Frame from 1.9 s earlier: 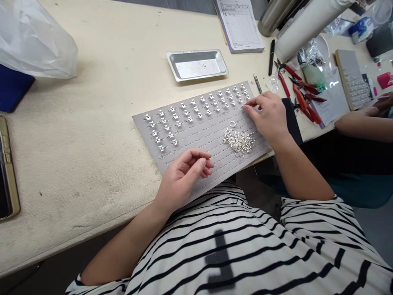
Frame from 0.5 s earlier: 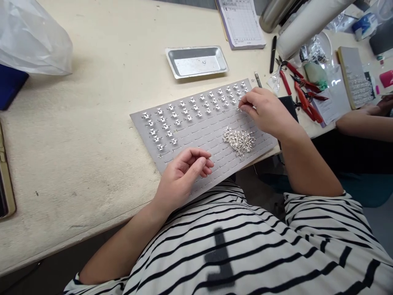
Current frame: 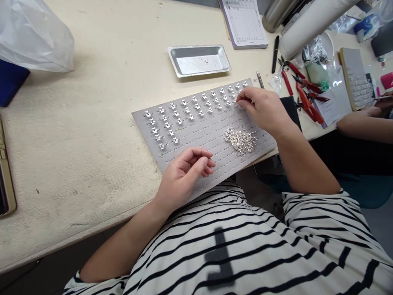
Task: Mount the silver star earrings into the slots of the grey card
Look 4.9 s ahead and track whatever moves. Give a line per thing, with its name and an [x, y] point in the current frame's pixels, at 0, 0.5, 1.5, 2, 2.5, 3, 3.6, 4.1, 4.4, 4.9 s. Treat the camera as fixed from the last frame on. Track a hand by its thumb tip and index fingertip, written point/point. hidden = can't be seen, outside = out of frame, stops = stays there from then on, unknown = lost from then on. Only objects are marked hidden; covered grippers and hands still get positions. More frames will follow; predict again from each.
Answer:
silver star earring: hidden hidden [234, 121] [231, 109] stops
left hand: [207, 156]/[211, 157] [207, 156]/[212, 157] [208, 157]/[211, 158] [208, 157]/[212, 158] [207, 157]/[212, 158] [208, 157]/[211, 158] [208, 157]/[212, 158] [207, 152]/[214, 142] [213, 160]/[214, 154] [208, 154]/[208, 161]
right hand: [240, 102]/[234, 105] [239, 106]/[236, 103] [237, 120]/[234, 123] [234, 109]/[232, 110] [236, 107]/[235, 112] [229, 110]/[232, 112] [230, 133]/[225, 133] [215, 152]/[204, 152] [213, 151]/[210, 145] [213, 160]/[206, 159]

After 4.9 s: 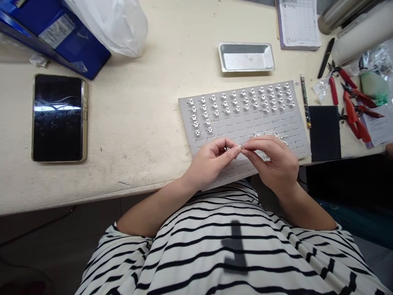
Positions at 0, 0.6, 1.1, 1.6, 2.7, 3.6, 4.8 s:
silver star earring: [240, 147] [257, 110] stops
silver star earring: hidden [240, 150] [238, 148] [240, 144] [249, 115] stops
silver star earring: hidden hidden hidden [231, 143] [240, 152] [241, 148] [239, 115]
left hand: [243, 146]/[240, 154] [240, 144]/[243, 149] [234, 140]/[237, 144] [232, 138]/[233, 143] [241, 147]/[237, 147] [244, 152]/[238, 145] [241, 148]/[240, 149]
right hand: [245, 154]/[242, 151] [258, 109]/[257, 112] [256, 131]/[257, 129] [242, 146]/[238, 142] [252, 117]/[248, 119] [249, 147]/[242, 147] [251, 144]/[244, 138]

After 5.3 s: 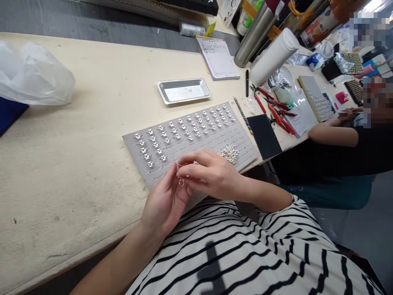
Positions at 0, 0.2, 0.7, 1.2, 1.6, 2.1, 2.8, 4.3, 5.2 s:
silver star earring: [181, 181] [188, 176] [187, 176] [183, 169] [187, 142] [182, 144] [178, 143] stops
silver star earring: hidden hidden hidden hidden hidden hidden [172, 181] [174, 164] [170, 146]
left hand: [176, 162]/[191, 162] [183, 167]/[190, 167] [188, 172]/[188, 178] [182, 170]/[186, 169] [179, 169]/[184, 164] [177, 170]/[183, 165] [173, 179]/[179, 154] [171, 169]/[178, 167] [180, 175]/[185, 175]
right hand: [184, 179]/[177, 176] [190, 173]/[183, 170] [190, 178]/[186, 174] [191, 173]/[183, 176] [194, 142]/[192, 145] [187, 144]/[187, 148] [181, 175]/[171, 173] [183, 164]/[176, 166] [177, 147]/[171, 148]

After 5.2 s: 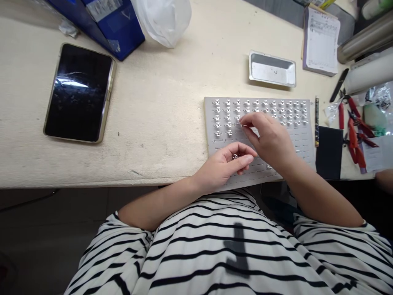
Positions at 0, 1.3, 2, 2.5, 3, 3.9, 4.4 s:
silver star earring: hidden [239, 158] [239, 140] [240, 132] stops
silver star earring: hidden [234, 166] [230, 171] [230, 170] [230, 167] [257, 140] [251, 132]
left hand: [256, 156]/[255, 157] [228, 133]/[256, 136] [246, 153]/[252, 159] [246, 153]/[251, 159] [229, 135]/[251, 146] [255, 164]/[256, 150] [259, 168]/[261, 162]
right hand: [246, 128]/[240, 126] [248, 159]/[242, 156] [242, 139]/[241, 135] [239, 132]/[240, 136] [258, 138]/[261, 134] [257, 145]/[258, 145] [253, 131]/[253, 141]

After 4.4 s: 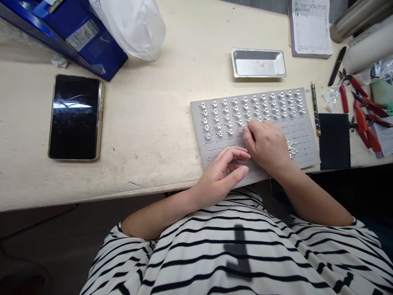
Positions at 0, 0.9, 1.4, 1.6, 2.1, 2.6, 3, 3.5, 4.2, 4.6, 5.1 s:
bunch of silver star earrings: [290, 149] [290, 149] [290, 149] [290, 149] [290, 149] [290, 149] [290, 149] [286, 154] [273, 165] [261, 167] [250, 155]
left hand: [249, 167]/[253, 160] [249, 168]/[253, 163] [248, 168]/[253, 163] [248, 168]/[253, 163] [249, 168]/[252, 162] [248, 168]/[252, 163] [262, 195]/[265, 182] [273, 194]/[275, 186] [246, 139]/[268, 146] [244, 141]/[253, 148] [261, 145]/[254, 147]
right hand: [245, 129]/[247, 139] [243, 135]/[250, 144] [245, 135]/[243, 134] [244, 133]/[240, 133] [249, 135]/[241, 139] [247, 136]/[240, 135] [286, 143]/[285, 127] [264, 153]/[263, 146] [251, 160]/[252, 163] [251, 166]/[248, 165] [260, 152]/[266, 148]

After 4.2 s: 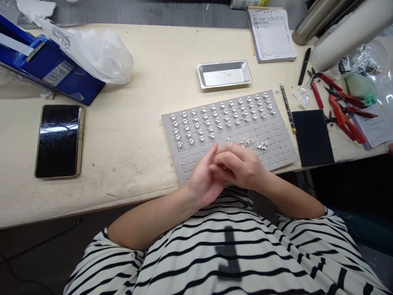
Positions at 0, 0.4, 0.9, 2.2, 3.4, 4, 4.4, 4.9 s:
bunch of silver star earrings: [222, 168] [207, 171] [189, 160] [199, 168] [202, 168] stops
silver star earring: hidden hidden [216, 151] [224, 134] [219, 133] stops
silver star earring: [228, 140] [228, 140] [228, 140] [228, 140] [227, 144] [230, 131] [230, 129] [226, 132]
left hand: [216, 144]/[234, 149] [211, 146]/[218, 153] [217, 149]/[217, 152] [203, 150]/[217, 148] [205, 149]/[221, 148] stops
right hand: [214, 164]/[216, 167] [212, 170]/[204, 169] [221, 156]/[222, 151] [229, 135]/[227, 139] [234, 146]/[229, 142] [232, 130]/[229, 131] [233, 129]/[232, 131] [221, 158]/[216, 156]

